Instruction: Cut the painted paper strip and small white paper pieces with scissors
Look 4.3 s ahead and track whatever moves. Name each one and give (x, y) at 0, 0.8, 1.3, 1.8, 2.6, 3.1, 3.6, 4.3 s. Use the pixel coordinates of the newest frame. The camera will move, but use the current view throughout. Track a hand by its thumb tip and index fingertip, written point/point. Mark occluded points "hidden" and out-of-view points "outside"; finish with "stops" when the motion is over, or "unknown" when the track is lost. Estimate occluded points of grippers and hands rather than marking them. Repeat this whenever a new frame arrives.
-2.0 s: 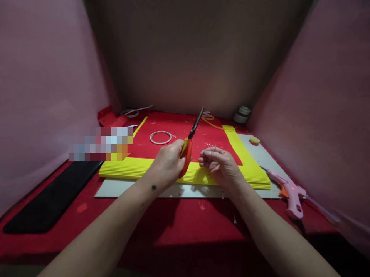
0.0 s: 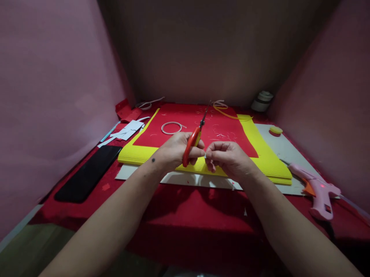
scissors with red and yellow handles: (196, 136) (207, 148) (207, 149) (207, 149) (207, 149) (191, 126) (194, 130) (191, 128)
small white paper piece: (206, 155) (226, 133) (225, 135) (225, 135) (224, 135) (213, 142) (206, 149) (204, 149)
left hand: (204, 154)/(203, 151) (200, 160)/(197, 161) (199, 161)/(197, 161) (200, 161)/(197, 161) (201, 160)/(197, 163) (210, 145)/(203, 140) (208, 149)/(202, 144) (205, 146)/(201, 141)
right hand: (207, 154)/(210, 157) (228, 130)/(231, 130) (227, 133)/(230, 133) (226, 134)/(229, 134) (226, 133)/(229, 133) (216, 140)/(216, 143) (208, 147)/(208, 152) (208, 147)/(206, 152)

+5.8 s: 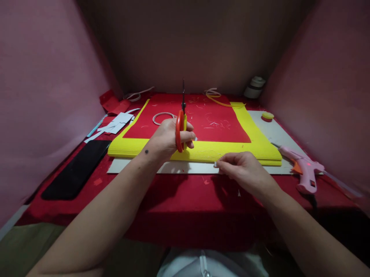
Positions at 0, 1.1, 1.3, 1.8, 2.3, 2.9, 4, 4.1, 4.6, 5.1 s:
scissors with red and yellow handles: (182, 119) (189, 122) (190, 122) (189, 123) (193, 124) (192, 125) (195, 125) stops
small white paper piece: (216, 165) hidden hidden hidden (205, 146) (204, 146) (206, 147) (207, 147) (203, 148) (203, 148)
left hand: (196, 137)/(194, 132) (199, 141)/(196, 135) (198, 141)/(196, 135) (199, 142)/(197, 136) (205, 144)/(203, 139) (208, 145)/(203, 147) (206, 144)/(206, 144) (206, 145)/(205, 145) (203, 150)/(203, 146) (203, 149)/(203, 143)
right hand: (216, 162)/(217, 170) (216, 168)/(218, 175) (217, 168)/(220, 177) (220, 162)/(222, 173) (204, 146)/(206, 152) (210, 149)/(207, 154) (209, 148)/(208, 152) (209, 149)/(207, 152) (209, 151)/(205, 153) (210, 152)/(204, 148)

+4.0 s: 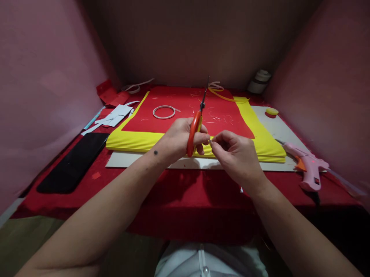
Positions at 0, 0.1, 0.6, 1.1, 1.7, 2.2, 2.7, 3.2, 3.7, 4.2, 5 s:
scissors with red and yellow handles: (199, 118) (200, 119) (201, 119) (202, 119) (200, 119) (197, 115) (202, 123) (205, 145) (197, 136) (189, 133) (190, 134)
small white paper piece: (210, 142) (211, 142) (207, 143) (207, 143) (206, 145) (211, 142) (215, 142) (214, 148) (214, 148) hidden hidden
left hand: (210, 139)/(210, 139) (211, 139)/(210, 140) (207, 144)/(208, 141) (207, 144)/(207, 138) (207, 144)/(206, 137) (206, 140)/(205, 136) (203, 150)/(201, 145) (200, 161)/(195, 160) (192, 155)/(189, 152) (188, 148)/(181, 143) (184, 145)/(182, 142)
right hand: (213, 143)/(212, 147) (213, 144)/(211, 147) (213, 147)/(209, 149) (214, 147)/(208, 143) (209, 147)/(206, 149) (213, 141)/(212, 147) (217, 143)/(215, 148) (221, 150)/(213, 149) (220, 150)/(214, 149) (217, 154)/(210, 152) (201, 155)/(201, 159)

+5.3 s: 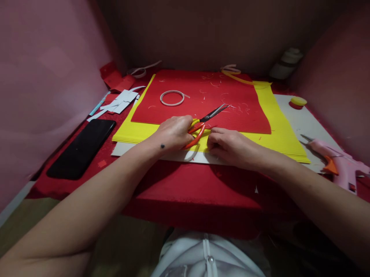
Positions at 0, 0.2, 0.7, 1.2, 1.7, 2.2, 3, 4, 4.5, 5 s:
small white paper piece: hidden hidden (204, 157) (217, 162) (218, 156) (232, 160) (233, 160) (225, 160) (229, 158) (225, 159)
right hand: (213, 148)/(213, 151) (215, 147)/(214, 149) (208, 151)/(209, 156) (227, 168)/(219, 167) (223, 165)/(219, 158) (241, 165)/(234, 161) (240, 164)/(236, 161) (232, 166)/(226, 161) (237, 161)/(232, 160) (232, 164)/(226, 159)

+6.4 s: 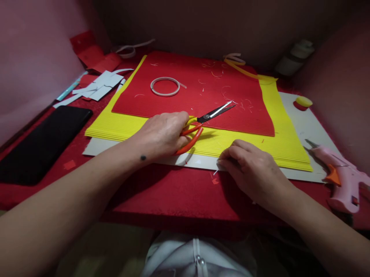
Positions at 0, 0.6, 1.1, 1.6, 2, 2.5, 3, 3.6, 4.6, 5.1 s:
scissors with red and yellow handles: (197, 123) (197, 122) (197, 122) (197, 122) (197, 121) (182, 109) (180, 121) (167, 120) stops
left hand: (189, 136)/(184, 130) (189, 136)/(182, 132) (189, 136)/(183, 131) (190, 136)/(184, 132) (185, 137)/(181, 134) (173, 125)/(165, 122) (176, 130)/(165, 126) (152, 108)/(150, 109) (121, 89)/(118, 88) (129, 18)/(125, 25)
right hand: (224, 160)/(223, 164) (234, 170)/(222, 164) (234, 172)/(222, 165) (237, 174)/(223, 167) (241, 168)/(231, 161) (240, 166)/(229, 159) (240, 167)/(229, 160) (227, 129)/(217, 123) (220, 118)/(217, 121) (229, 107)/(223, 108)

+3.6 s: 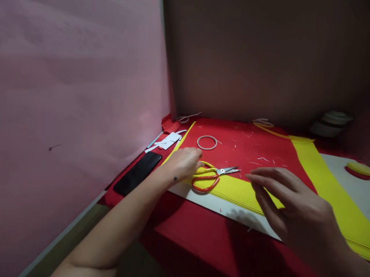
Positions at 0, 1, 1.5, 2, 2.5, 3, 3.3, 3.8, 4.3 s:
white marker pen: hidden hidden (208, 138) (328, 170) outside hidden (326, 193) (317, 217) (309, 216)
white pen cap: hidden hidden (198, 118) (270, 179) (302, 192) (258, 203) hidden hidden hidden
left hand: (201, 160)/(199, 159) (180, 142)/(178, 141) (201, 124)/(198, 125) (282, 188)/(274, 192) (301, 216)/(285, 201) (265, 206)/(250, 219) (251, 168)/(256, 169) (249, 208)/(241, 207) (250, 207)/(244, 210)
right hand: (256, 188)/(249, 181) (253, 174)/(251, 174) (259, 168)/(254, 166) (304, 177)/(296, 174) (357, 179)/(358, 190) unknown

